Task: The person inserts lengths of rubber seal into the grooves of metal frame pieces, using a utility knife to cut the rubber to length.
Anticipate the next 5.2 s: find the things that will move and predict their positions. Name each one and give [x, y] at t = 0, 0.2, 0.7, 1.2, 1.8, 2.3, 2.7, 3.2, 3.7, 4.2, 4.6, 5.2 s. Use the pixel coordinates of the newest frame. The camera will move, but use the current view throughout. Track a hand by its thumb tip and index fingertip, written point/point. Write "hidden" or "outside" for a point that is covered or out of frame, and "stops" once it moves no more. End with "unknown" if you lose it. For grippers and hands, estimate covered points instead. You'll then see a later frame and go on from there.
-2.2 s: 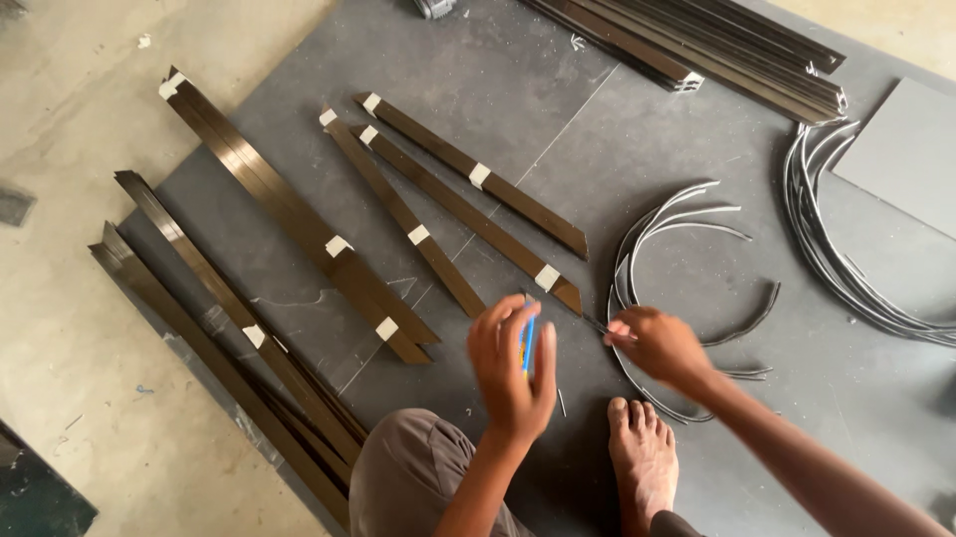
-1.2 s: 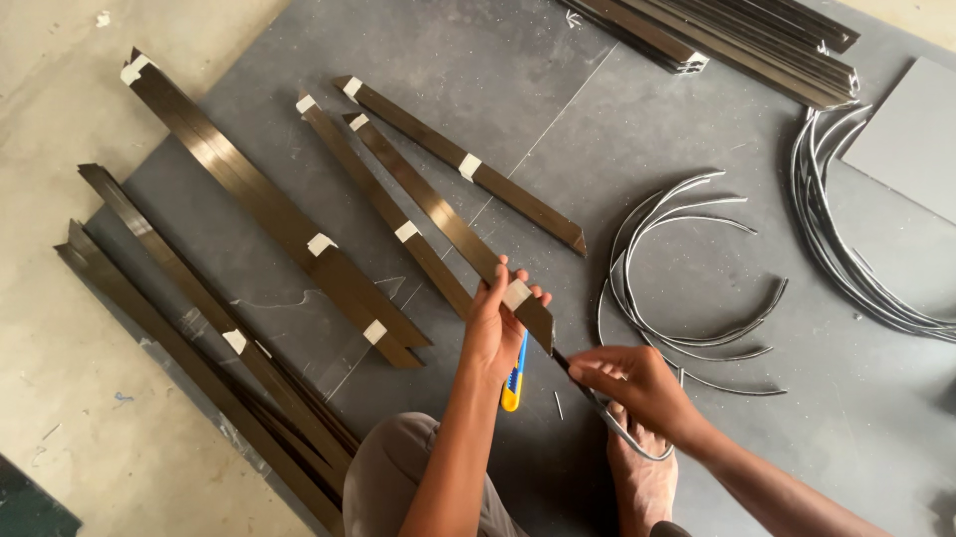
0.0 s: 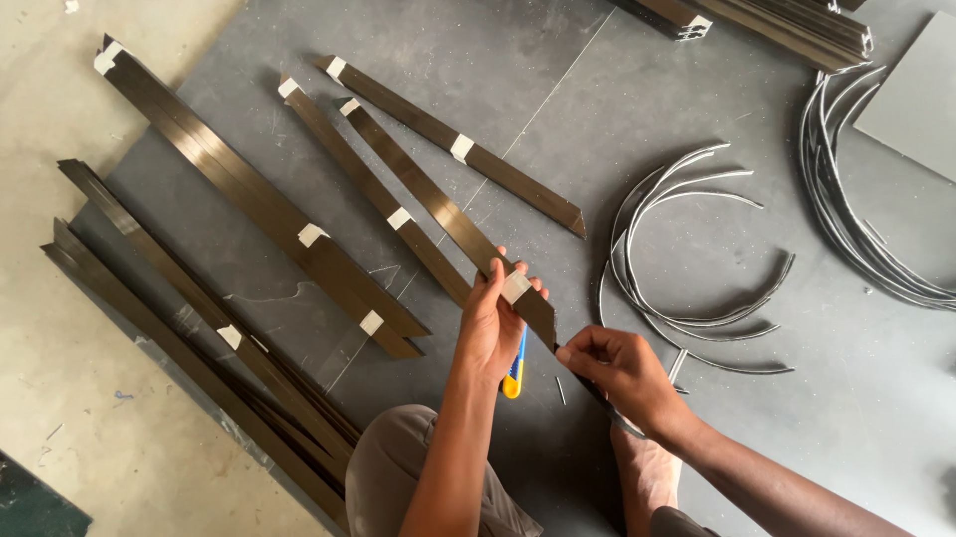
short taped bronze frame bundle: [448, 216] [448, 219] [451, 243] [442, 256] [454, 254] [450, 256] [453, 261] [454, 258] [451, 260] [456, 257] stops
black rubber seal strip: [627, 427] [627, 431] [624, 441] [619, 444] [622, 447] [617, 444] [616, 444] [621, 447] [627, 447] [617, 441] [619, 448] [612, 434]
left hand: [492, 261]/[505, 247] [496, 263]/[508, 251] [501, 269]/[518, 270] [502, 272]/[518, 277] [507, 275]/[523, 278] [503, 277]/[518, 281] stops
right hand: [563, 354]/[565, 365] [563, 352]/[565, 363] [583, 347]/[578, 359] [585, 354]/[577, 363] [591, 355]/[586, 362] [590, 362]/[582, 368] [576, 356]/[571, 363] [580, 360]/[578, 369] [588, 364]/[582, 372] [588, 356]/[582, 364] [584, 358]/[578, 370] [585, 361]/[577, 378]

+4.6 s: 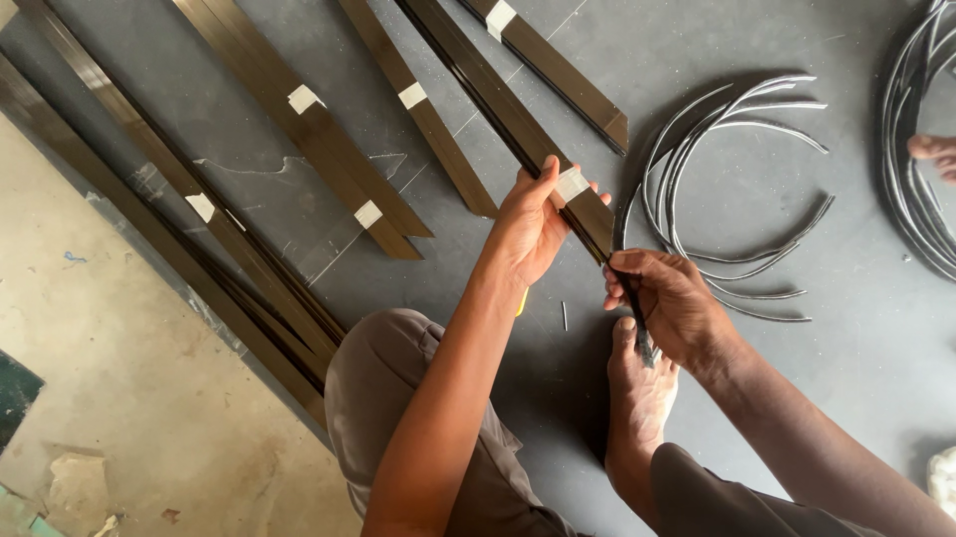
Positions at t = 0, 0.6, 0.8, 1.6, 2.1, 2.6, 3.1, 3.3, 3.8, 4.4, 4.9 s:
short taped bronze frame bundle: [508, 110] [507, 107] [508, 101] [497, 89] [497, 89] [507, 82] [507, 82] [505, 83] [502, 96] [504, 89] [504, 81]
black rubber seal strip: [644, 351] [637, 336] [621, 330] [615, 339] [641, 343] [633, 337] [638, 338] [637, 338] [636, 335] [633, 310] [636, 292]
small metal nail: [565, 316] [565, 316] [565, 316] [573, 313] [610, 280] [688, 210] [644, 209] [637, 212] [604, 216] [561, 154] [526, 115]
left hand: [549, 157]/[560, 161] [546, 156]/[559, 159] [551, 155]/[562, 157] [554, 152]/[568, 154] [551, 153]/[564, 155] [575, 151]/[575, 146] [580, 154]/[577, 145] [579, 151]/[576, 148] [546, 141]/[582, 167] [506, 141]/[587, 138] [513, 131]/[577, 139]
right hand: [625, 255]/[614, 266] [624, 258]/[609, 275] [571, 322]/[589, 322] [583, 341]/[584, 329] [596, 313]/[603, 310] [689, 230]/[684, 213] [654, 230]/[651, 212] [652, 231]/[647, 215] [631, 236]/[615, 215] [589, 175]/[582, 167] [564, 149]/[567, 133]

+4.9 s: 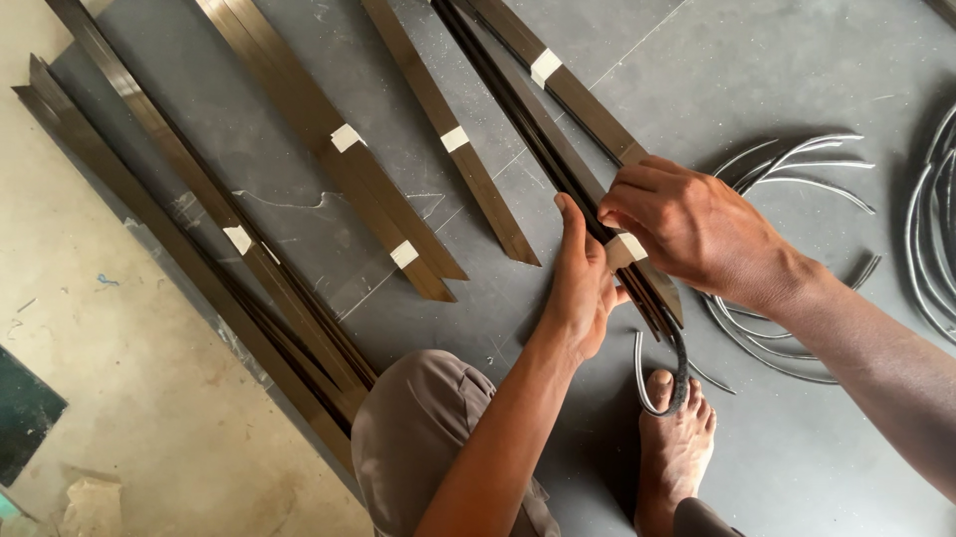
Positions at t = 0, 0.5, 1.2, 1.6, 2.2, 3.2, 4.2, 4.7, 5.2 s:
short taped bronze frame bundle: [548, 152] [545, 146] [543, 132] [542, 130] [537, 124] [539, 121] [540, 117] [555, 138] [554, 177]
black rubber seal strip: [681, 376] [676, 372] [681, 367] [683, 363] [688, 337] hidden hidden hidden hidden
small metal nail: [599, 222] [592, 217] [546, 136] [518, 91] [479, 38] [465, 10] hidden hidden hidden
left hand: [559, 205]/[614, 207] [555, 207]/[611, 206] [565, 213]/[612, 207] [574, 213]/[587, 220] [654, 239]/[587, 247] [664, 245]/[612, 234] [609, 236]/[630, 234] [647, 266]/[619, 229] [616, 260]/[602, 250]
right hand: [610, 227]/[613, 211] [601, 218]/[595, 206] [563, 134]/[550, 128] [530, 88]/[521, 83] [489, 37]/[485, 36] [471, 6]/[470, 6] [495, 6]/outside [660, 216]/[654, 199] [721, 349]/[715, 331]

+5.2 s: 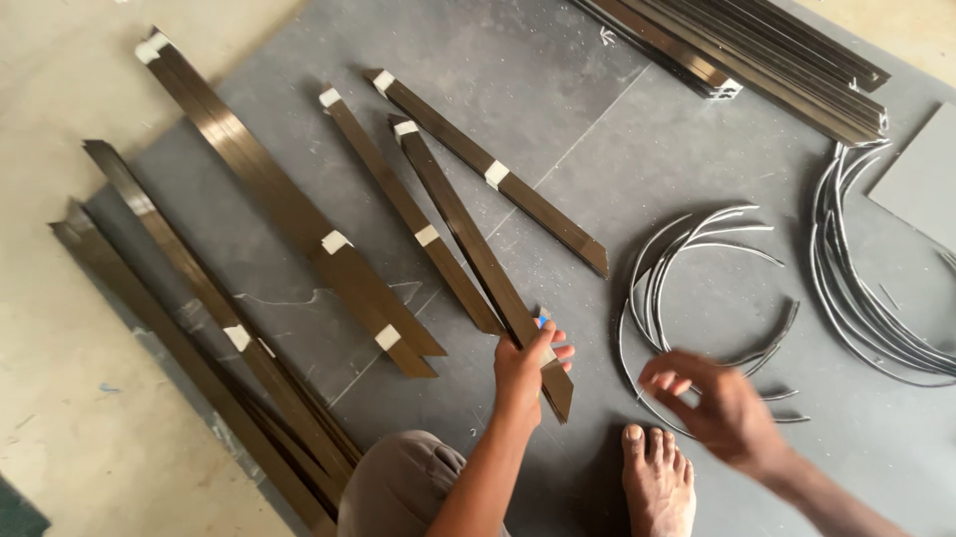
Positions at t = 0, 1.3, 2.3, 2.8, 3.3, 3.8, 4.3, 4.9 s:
short taped bronze frame bundle: [481, 261] [235, 252] [269, 263] stops
short taped bronze frame bundle: [412, 216] [412, 216] [412, 216] [399, 212] [409, 222] [410, 222] [429, 239] [440, 264]
left hand: [550, 328]/[541, 324] [328, 312]/[276, 305] [324, 271]/[262, 280] [456, 259]/[411, 253] [446, 258]/[429, 246] [459, 282]/[428, 278] [458, 281]/[461, 260] [473, 309]/[462, 307]
right hand: [644, 392]/[638, 378] [576, 425]/[576, 415] [583, 427]/[582, 419] [584, 427]/[583, 420] [589, 430]/[587, 422] [591, 428]/[587, 420] [590, 405]/[586, 395] [588, 411]/[596, 377]

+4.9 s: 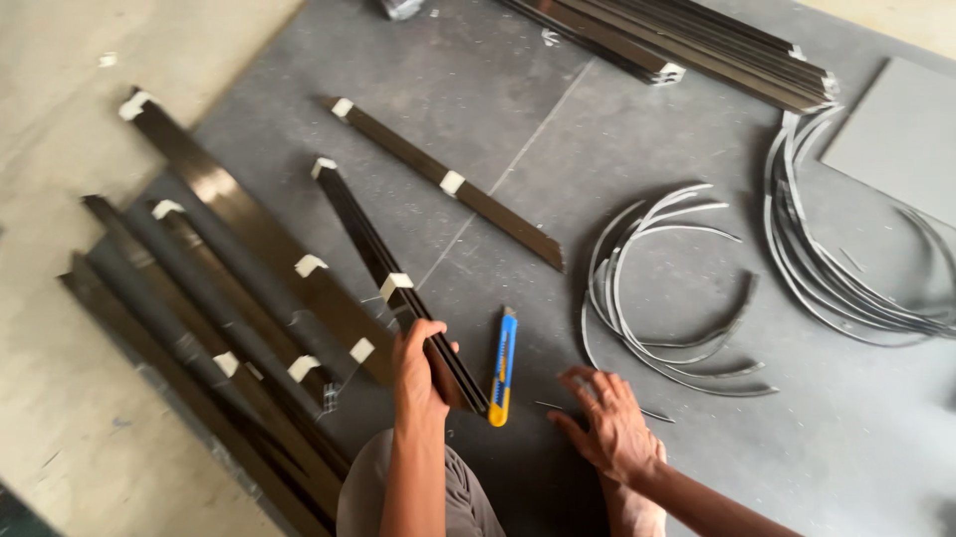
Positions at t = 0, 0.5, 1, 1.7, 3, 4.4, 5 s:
short taped bronze frame bundle: [397, 283] [403, 291] [421, 292] [419, 296] [409, 283] [425, 266] [428, 266]
black rubber seal strip: [583, 321] [669, 302] [641, 392] [641, 387] [606, 494] [621, 482] [615, 475]
left hand: [435, 323]/[427, 323] [457, 333]/[450, 333] [473, 338]/[468, 336] [426, 328]/[464, 329] [447, 310]/[447, 314] [497, 311]/[474, 296] [497, 312]/[473, 296]
right hand: [560, 410]/[565, 376] [744, 349]/[713, 346] [675, 430]/[675, 417] [559, 326]/[556, 313] [561, 502]/[553, 498] [576, 403]/[563, 415] [567, 385]/[556, 401]

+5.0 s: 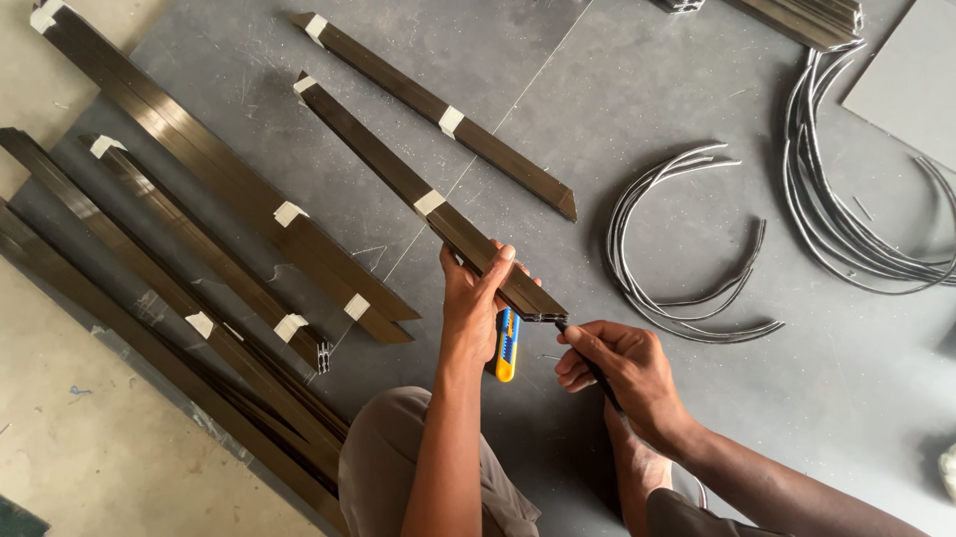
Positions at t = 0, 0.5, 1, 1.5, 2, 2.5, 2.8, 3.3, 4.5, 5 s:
black rubber seal strip: [624, 418] [634, 428] [634, 436] [630, 427] [629, 416] [618, 400] [599, 370] [599, 376] [570, 354] [572, 363]
right hand: [579, 329]/[564, 346] [576, 327]/[561, 342] [577, 324]/[560, 339] [567, 348]/[558, 358] [568, 336]/[553, 347] [566, 331]/[551, 344] [575, 345]/[563, 353] [568, 343]/[561, 352] [559, 354]/[561, 359] [555, 345]/[556, 356]

